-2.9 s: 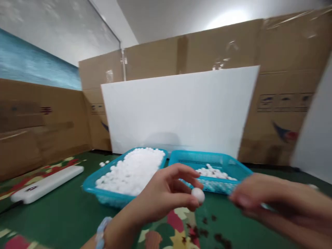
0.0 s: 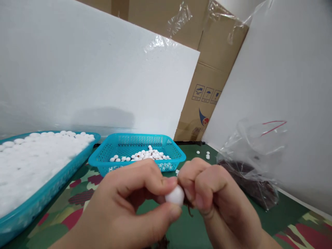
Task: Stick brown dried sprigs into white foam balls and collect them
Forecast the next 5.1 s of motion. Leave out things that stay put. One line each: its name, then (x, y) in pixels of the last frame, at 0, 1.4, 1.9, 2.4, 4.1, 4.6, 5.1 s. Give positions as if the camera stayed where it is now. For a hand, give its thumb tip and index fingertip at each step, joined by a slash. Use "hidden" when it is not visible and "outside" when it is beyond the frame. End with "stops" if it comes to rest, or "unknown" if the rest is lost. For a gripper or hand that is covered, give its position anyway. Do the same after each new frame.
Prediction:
white foam ball: (175, 196) (177, 210) (175, 213) (172, 217) hidden hidden hidden

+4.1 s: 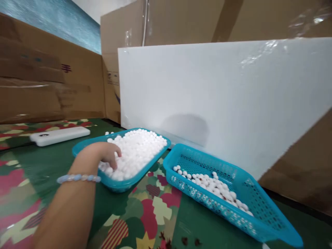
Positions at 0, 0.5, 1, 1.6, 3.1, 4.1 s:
white foam ball: hidden hidden hidden (157, 141) (217, 179) (222, 192)
left hand: (118, 161)/(118, 158) (121, 154)/(118, 155) (125, 152)/(125, 148) (163, 147)/(161, 140) (220, 184)/(223, 169) (227, 205)/(240, 193)

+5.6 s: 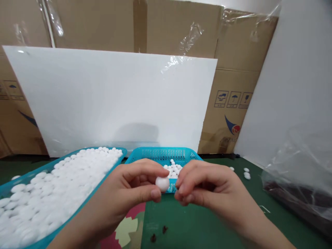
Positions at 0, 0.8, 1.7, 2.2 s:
white foam ball: (162, 183) (169, 194) (176, 211) (177, 209)
brown dried sprig: hidden (181, 199) (185, 218) hidden
left hand: (164, 190)/(168, 179) (175, 199)/(172, 199) (184, 218)/(174, 233) (187, 220)/(181, 216)
right hand: (178, 196)/(180, 197) (176, 193)/(181, 193) (179, 196)/(177, 211) (171, 201)/(174, 213)

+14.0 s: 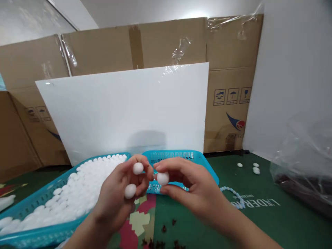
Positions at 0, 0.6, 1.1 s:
white foam ball: (163, 178) (159, 190) (174, 171)
white foam ball: (138, 168) (142, 183) (136, 187)
white foam ball: (130, 191) (136, 204) (129, 209)
left hand: (139, 159)/(147, 170) (145, 174)/(148, 185) (134, 183)/(140, 182)
right hand: (163, 186)/(155, 176) (160, 189)/(155, 192) (175, 169)/(175, 161)

